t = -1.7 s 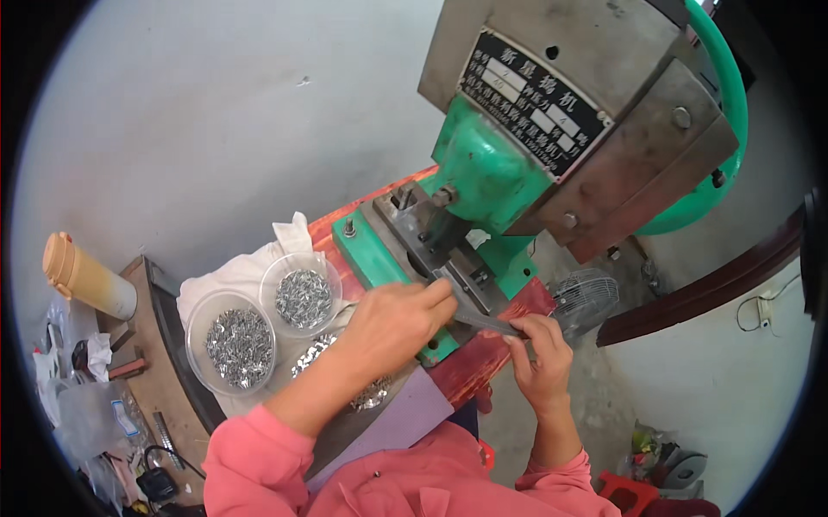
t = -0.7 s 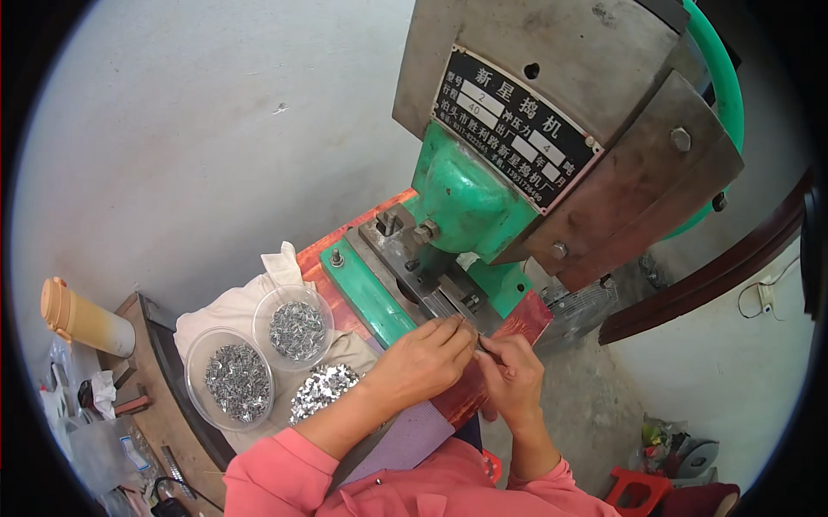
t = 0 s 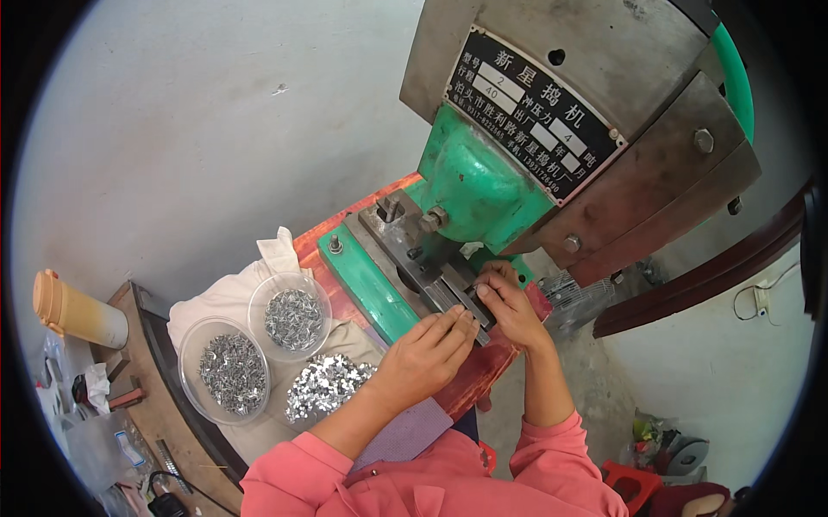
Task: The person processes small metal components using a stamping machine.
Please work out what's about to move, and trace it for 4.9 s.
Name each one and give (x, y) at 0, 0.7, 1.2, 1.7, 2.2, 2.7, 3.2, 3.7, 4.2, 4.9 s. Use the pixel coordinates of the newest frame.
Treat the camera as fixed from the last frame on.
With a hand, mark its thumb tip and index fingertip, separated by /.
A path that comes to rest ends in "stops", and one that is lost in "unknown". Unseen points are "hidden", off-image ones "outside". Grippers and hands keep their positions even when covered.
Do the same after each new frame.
plain flat steel cover bar: (459, 302) (459, 306) (460, 311) (463, 311) (429, 271) (430, 273) stops
perforated steel jig bar: (457, 305) (457, 308) (458, 313) (461, 314) (427, 274) (428, 275) stops
left hand: (454, 353)/(469, 324) (454, 355)/(470, 325) (455, 354)/(418, 290) (467, 348)/(421, 287) (443, 298)/(399, 242) stops
right hand: (474, 293)/(470, 286) (471, 286)/(471, 286) (650, 264)/(661, 248) (726, 166)/(727, 155) (741, 100)/(735, 90) (738, 146)/(733, 136) (733, 74)/(724, 78) (722, 171)/(724, 163) (727, 54)/(722, 61) (717, 163)/(721, 158)

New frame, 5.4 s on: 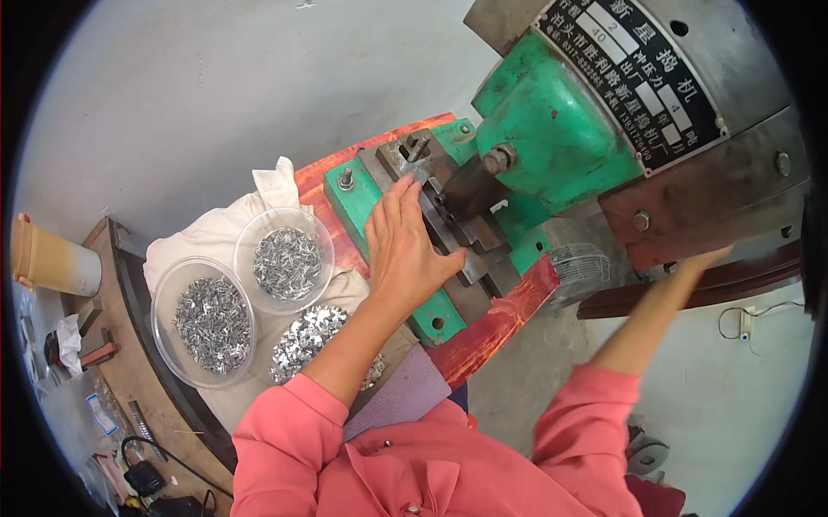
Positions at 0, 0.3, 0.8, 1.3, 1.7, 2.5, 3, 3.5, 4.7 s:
plain flat steel cover bar: (448, 230) (451, 227) (469, 261) (468, 262) (471, 264) (510, 287) (336, 348) (231, 336) (209, 324)
perforated steel jig bar: (445, 233) (448, 230) (466, 264) (465, 264) (468, 267) (508, 290) (339, 354) (221, 334) (205, 329)
left hand: (454, 252)/(414, 182) (456, 248)/(419, 178) (461, 298)/(432, 227) (460, 312)/(426, 231) (449, 308)/(425, 228) (429, 364)/(433, 335) (307, 374)/(330, 360) (209, 354)/(227, 332) (197, 362)/(201, 329)
right hand: (729, 196)/(732, 194) (739, 194)/(744, 189) (752, 182)/(751, 178) (605, 227)/(606, 221) (486, 232)/(485, 251) (522, 337)/(535, 339) (348, 360)/(361, 345) (229, 308)/(241, 317) (237, 342)/(206, 340)

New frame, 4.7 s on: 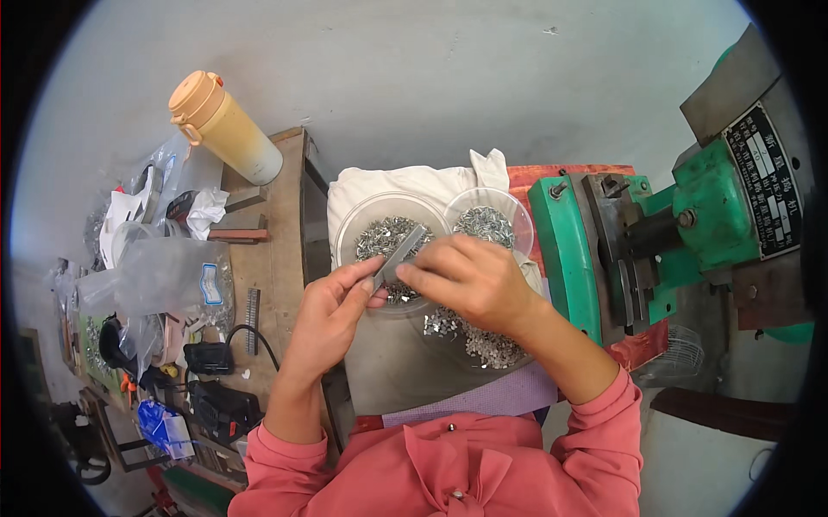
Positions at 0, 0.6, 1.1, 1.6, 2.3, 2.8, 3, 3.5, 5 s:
plain flat steel cover bar: (402, 255) (388, 281) (386, 290) (389, 285) (411, 273) (417, 272) (420, 272) (418, 293) (395, 254)
perforated steel jig bar: (396, 257) (394, 247) (381, 255) (372, 284) (368, 275) (366, 275) (364, 270) (349, 277) (337, 274)
left hand: (367, 282)/(380, 258) (367, 294)/(365, 257) (363, 306)/(361, 267) (361, 318)/(365, 280) (359, 314)/(356, 276) (358, 313)/(353, 275) (360, 307)/(357, 274) (362, 287)/(347, 264) (332, 266)/(333, 261)
right hand: (428, 280)/(405, 265) (390, 271)/(403, 263) (386, 274)/(401, 270) (389, 273)/(403, 267) (393, 266)/(411, 265) (400, 263)/(419, 261) (417, 266)/(425, 255) (415, 300)/(406, 271) (394, 258)/(390, 244)

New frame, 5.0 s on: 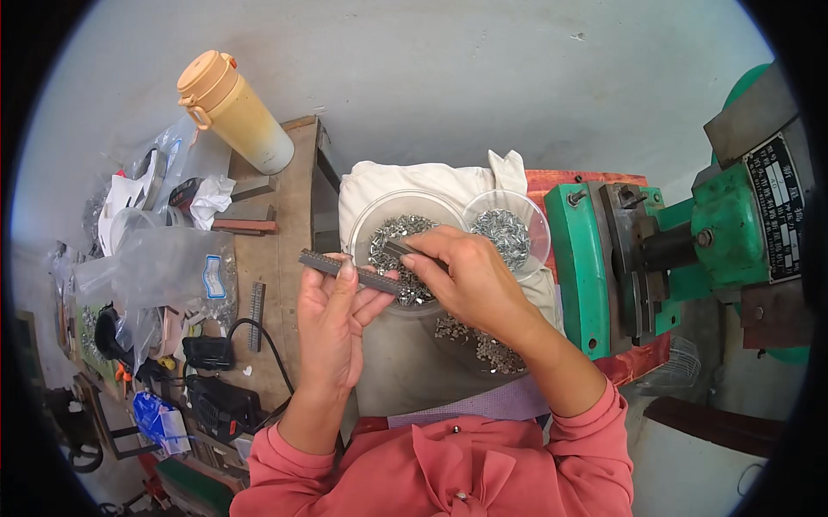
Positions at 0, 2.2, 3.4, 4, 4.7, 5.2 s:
plain flat steel cover bar: (413, 255) (569, 379) (575, 374) stops
perforated steel jig bar: (351, 273) (468, 395) stops
left hand: (345, 264)/(346, 258) (444, 404)/(444, 390) (449, 357)/(445, 353) (488, 320)/(488, 317) (433, 365)/(444, 340) (421, 384)/(434, 364)
right hand: (412, 259)/(407, 243) (573, 361)/(587, 353) (479, 382)/(487, 376) (485, 381)/(494, 375) stops

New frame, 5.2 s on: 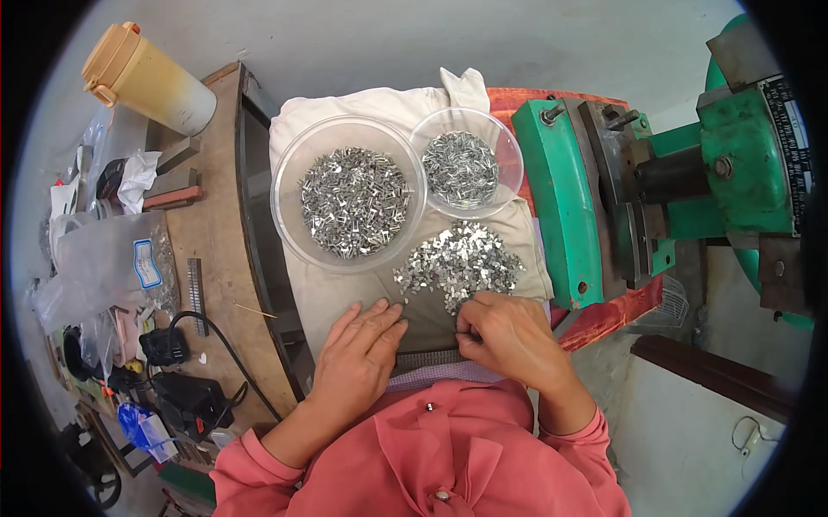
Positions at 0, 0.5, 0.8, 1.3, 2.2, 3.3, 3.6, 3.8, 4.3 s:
perforated steel jig bar: (430, 358) (430, 358) (430, 358) (430, 358) (447, 360) (441, 363) (433, 369) (434, 365) (437, 358)
left hand: (388, 347)/(399, 322) (389, 316)/(391, 303) (387, 318)/(387, 308) (393, 314)/(393, 304) (371, 340)/(373, 329) (420, 372)/(417, 366) (420, 376)/(419, 363) (418, 376)/(418, 366) (411, 375)/(410, 356)
right hand: (466, 335)/(473, 330) (464, 333)/(468, 325) (461, 331)/(467, 326) (481, 205)/(488, 195) (466, 356)/(461, 340) (440, 330)/(439, 323) (442, 368)/(444, 363) (449, 362)/(450, 354) (434, 292)/(439, 288)

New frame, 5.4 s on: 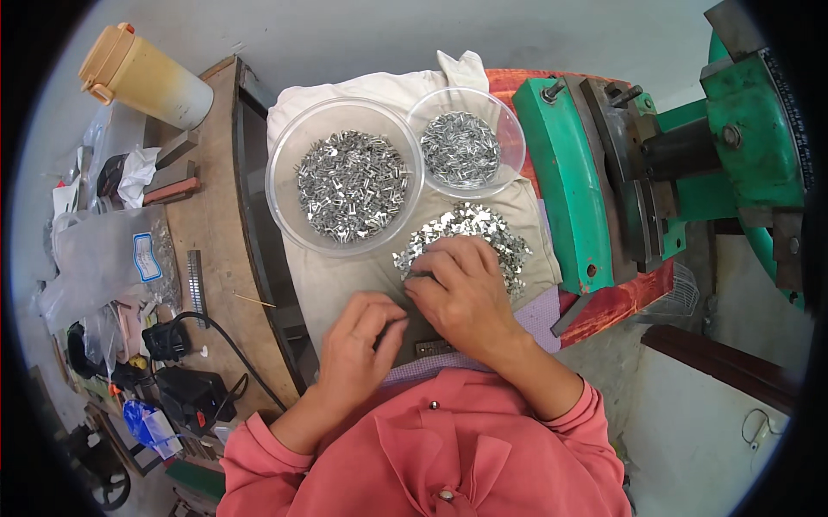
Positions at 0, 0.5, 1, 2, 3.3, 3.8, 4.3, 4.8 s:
perforated steel jig bar: (437, 346) (437, 346) (437, 346) (443, 349) (448, 345) (440, 346) (433, 354) (410, 341)
left hand: (402, 328)/(398, 317) (399, 286)/(393, 278) (399, 333)/(396, 326) (425, 359)/(427, 346) (432, 359)/(431, 348) (422, 361)/(421, 341) (410, 367)/(409, 348) (403, 338)/(398, 320)
right hand: (420, 297)/(418, 285) (472, 337)/(477, 332) (469, 314)/(468, 303) (452, 345)/(460, 340) (463, 350)/(469, 343) (464, 338)/(456, 333) (448, 337)/(448, 332) (456, 346)/(468, 343)

